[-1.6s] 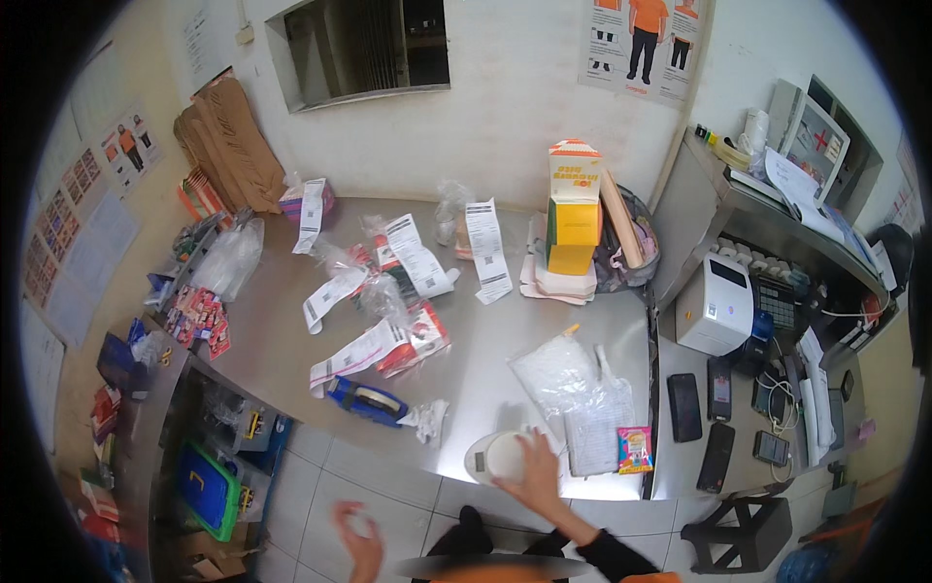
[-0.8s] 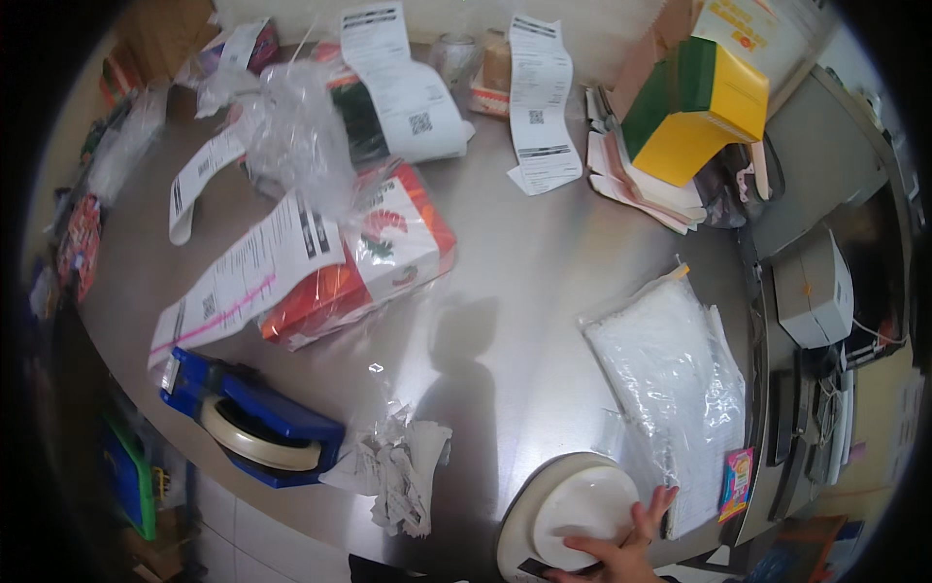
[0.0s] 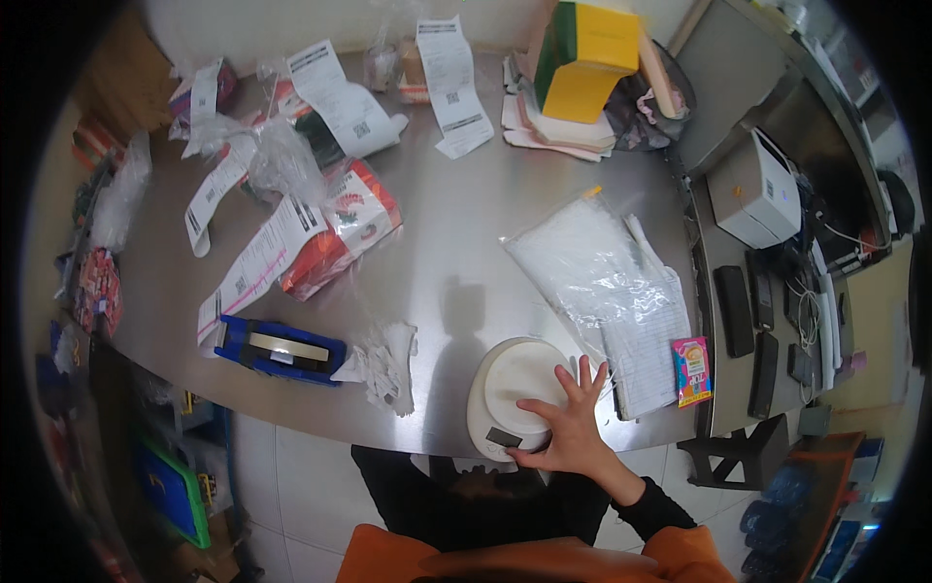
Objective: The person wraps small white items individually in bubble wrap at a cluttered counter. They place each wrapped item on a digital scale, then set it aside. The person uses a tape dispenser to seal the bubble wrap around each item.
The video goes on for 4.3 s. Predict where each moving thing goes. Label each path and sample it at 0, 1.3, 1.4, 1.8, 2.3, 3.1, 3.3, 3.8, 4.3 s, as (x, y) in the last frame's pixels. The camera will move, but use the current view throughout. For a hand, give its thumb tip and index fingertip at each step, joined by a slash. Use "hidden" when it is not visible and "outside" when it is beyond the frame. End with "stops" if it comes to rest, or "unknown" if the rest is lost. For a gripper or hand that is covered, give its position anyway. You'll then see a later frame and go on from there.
clear zip bag of white sticks: (582, 270) (578, 253) (572, 248) (576, 245) (550, 226) (555, 226) (545, 220) stops
left hand: (502, 489)/(501, 466) (626, 333)/(622, 305) (620, 318)/(616, 287) (607, 274)/(619, 262) (607, 301)/(636, 269) (548, 284)/(562, 244) (504, 268)/(508, 236) (531, 296)/(553, 262) (563, 310)/(590, 295)
right hand: (515, 448)/(520, 409) (625, 338)/(635, 330) (634, 324)/(637, 316) (630, 306)/(628, 293) (567, 237)/(575, 224) (565, 213)/(582, 189) (553, 213)/(565, 183) (586, 236)/(589, 220) (581, 243)/(587, 228)

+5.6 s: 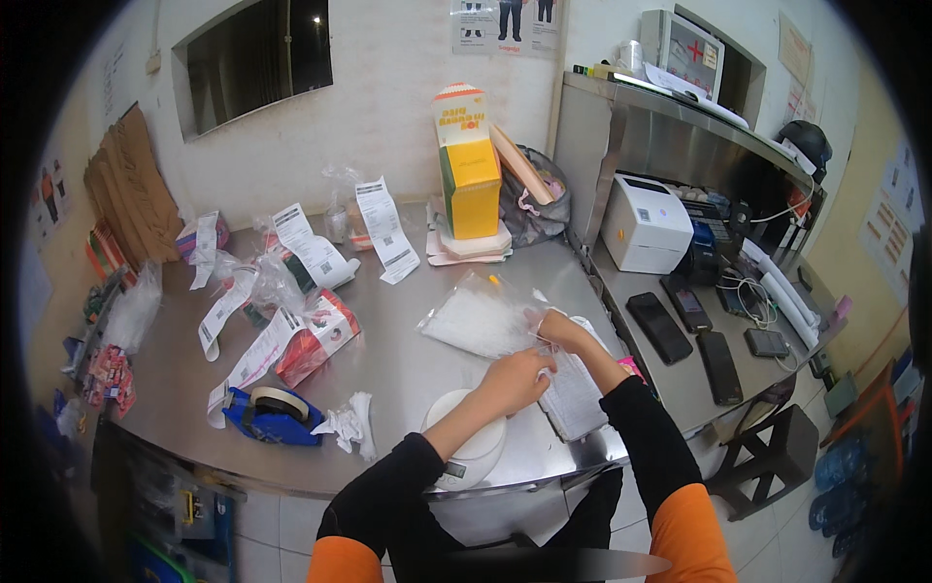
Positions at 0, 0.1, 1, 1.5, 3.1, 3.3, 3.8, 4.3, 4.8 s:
large bundle of wrapped white sticks: hidden hidden hidden (583, 306) (541, 269) (543, 268) (488, 312) (465, 337) (476, 331)
left hand: (544, 380)/(546, 369) (550, 365)/(552, 354) (524, 335)/(531, 328) (530, 351)/(537, 350) (499, 327)/(517, 347) (498, 323)/(514, 333) (502, 327)/(516, 331) (426, 279)/(437, 296) (485, 327)/(477, 351)
right hand: (522, 317)/(530, 333) (519, 310)/(521, 330) (528, 330)/(540, 331) (595, 317)/(598, 324) (525, 267)/(515, 283) (517, 272)/(515, 286) (477, 367)/(484, 349) (491, 354)/(484, 363) (538, 332)/(533, 318)

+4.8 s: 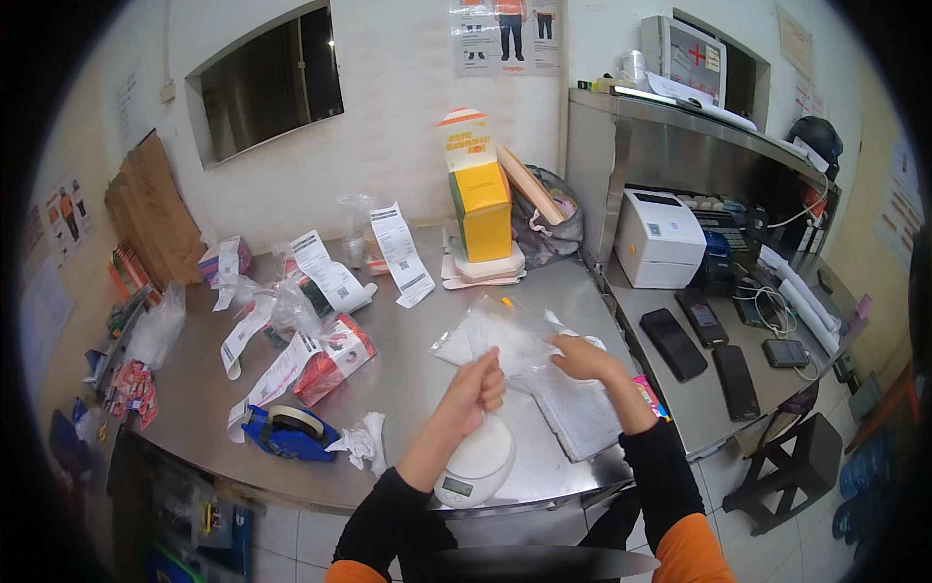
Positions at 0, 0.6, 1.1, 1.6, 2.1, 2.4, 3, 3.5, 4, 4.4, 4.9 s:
large bundle of wrapped white sticks: (482, 354) (516, 533) (461, 435) (477, 443) stops
small bunch of wrapped white sticks: hidden hidden hidden hidden hidden hidden hidden hidden hidden (560, 354) (594, 362)
left hand: (493, 349)/(484, 373) (553, 528)/(554, 535) (442, 414)/(435, 394) (461, 441)/(457, 421) (448, 441)/(441, 416) (447, 439)/(437, 418) (446, 441)/(434, 420) (442, 444)/(430, 425) (437, 444)/(426, 425) (470, 455)/(463, 435) (588, 417)/(596, 410)
right hand: (550, 352)/(545, 338) (523, 492)/(501, 492) (481, 452)/(484, 438) (515, 446)/(508, 417) (526, 345)/(532, 332) (521, 343)/(528, 337) (539, 338)/(534, 331) (565, 411)/(587, 356) (569, 370)/(573, 364) (570, 366)/(580, 364) (609, 372)/(610, 378)

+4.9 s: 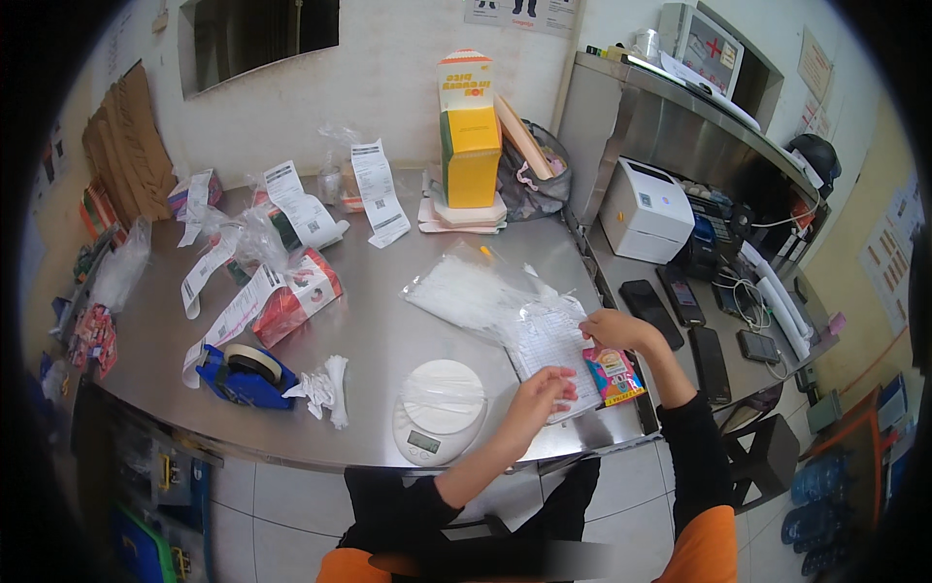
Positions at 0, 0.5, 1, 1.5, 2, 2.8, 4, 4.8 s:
small bunch of wrapped white sticks: (571, 324) (582, 355) (610, 261) (568, 296) (558, 448) (426, 381) hidden hidden
left hand: (566, 378)/(573, 373) (538, 322)/(548, 322) (532, 327)/(542, 332) (506, 314)/(528, 297) (559, 392)/(572, 369) (409, 442)/(410, 429) (381, 432)/(369, 414) (385, 433)/(373, 415)
right hand: (586, 336)/(585, 342) (612, 375)/(611, 380) (606, 273)/(599, 283) (552, 310)/(542, 324) (534, 434)/(514, 435) (450, 388)/(449, 374) (551, 335)/(559, 334) (616, 321)/(618, 324)

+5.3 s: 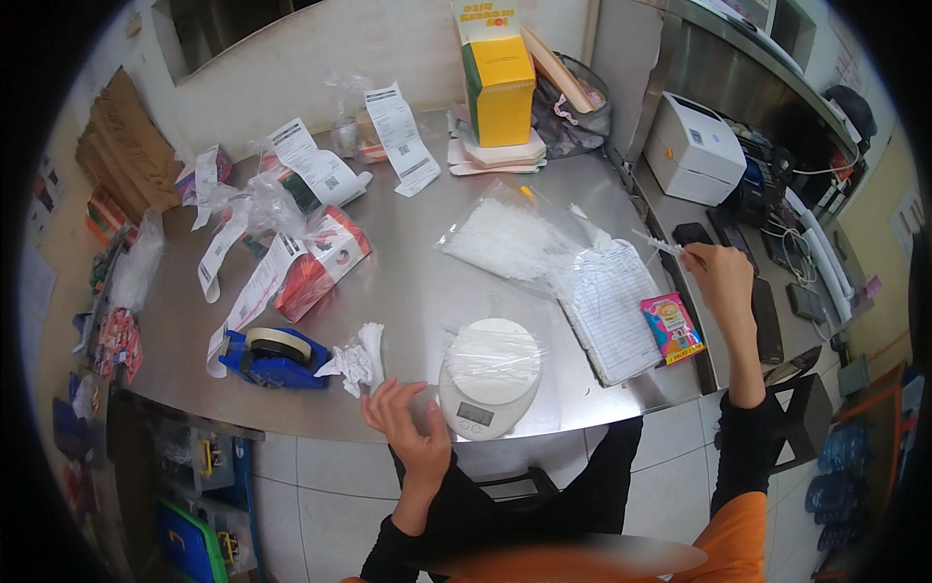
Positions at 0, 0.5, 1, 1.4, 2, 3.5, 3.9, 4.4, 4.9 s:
few wrapped white sticks: (663, 245) (610, 270) (486, 289) (454, 310) (467, 343) hidden hidden hidden hidden
single wrapped white stick: hidden hidden hidden hidden hidden (631, 269) (663, 281) (485, 352) hidden
left hand: (431, 405)/(419, 386) (585, 281)/(577, 246) (496, 292)/(507, 274) (460, 309)/(447, 280) (426, 335)/(425, 300) (404, 364)/(399, 343) (406, 365)/(400, 343) (413, 359)/(408, 324) (410, 358)/(412, 323)
right hand: (688, 256)/(691, 252) (632, 273)/(625, 267) (513, 315)/(500, 307) (496, 324)/(488, 318) (496, 354)/(494, 343) (649, 281)/(650, 277) (687, 296)/(688, 292) (523, 352)/(524, 345) (636, 296)/(640, 275)

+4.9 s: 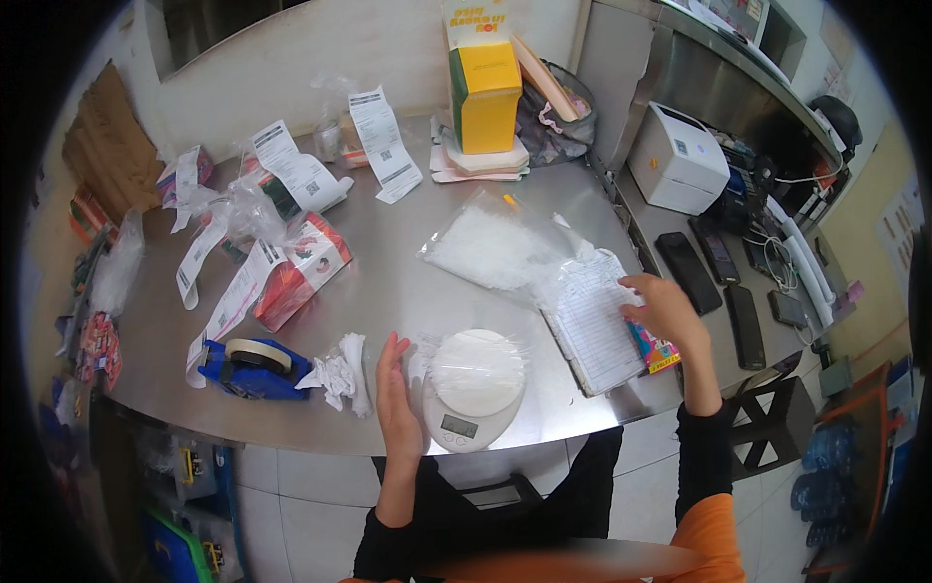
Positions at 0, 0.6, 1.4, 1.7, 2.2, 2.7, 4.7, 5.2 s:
large bundle of wrapped white sticks: (476, 370) (476, 370) (476, 370) (476, 370) (476, 370) (476, 370) (449, 367) (459, 320)
right hand: (619, 306)/(623, 284) (594, 294)/(601, 294) (633, 309)/(634, 305) (604, 308)/(611, 310) (615, 301)/(618, 301) (588, 333)/(587, 325) (472, 401)/(479, 321) (471, 326)/(481, 314)

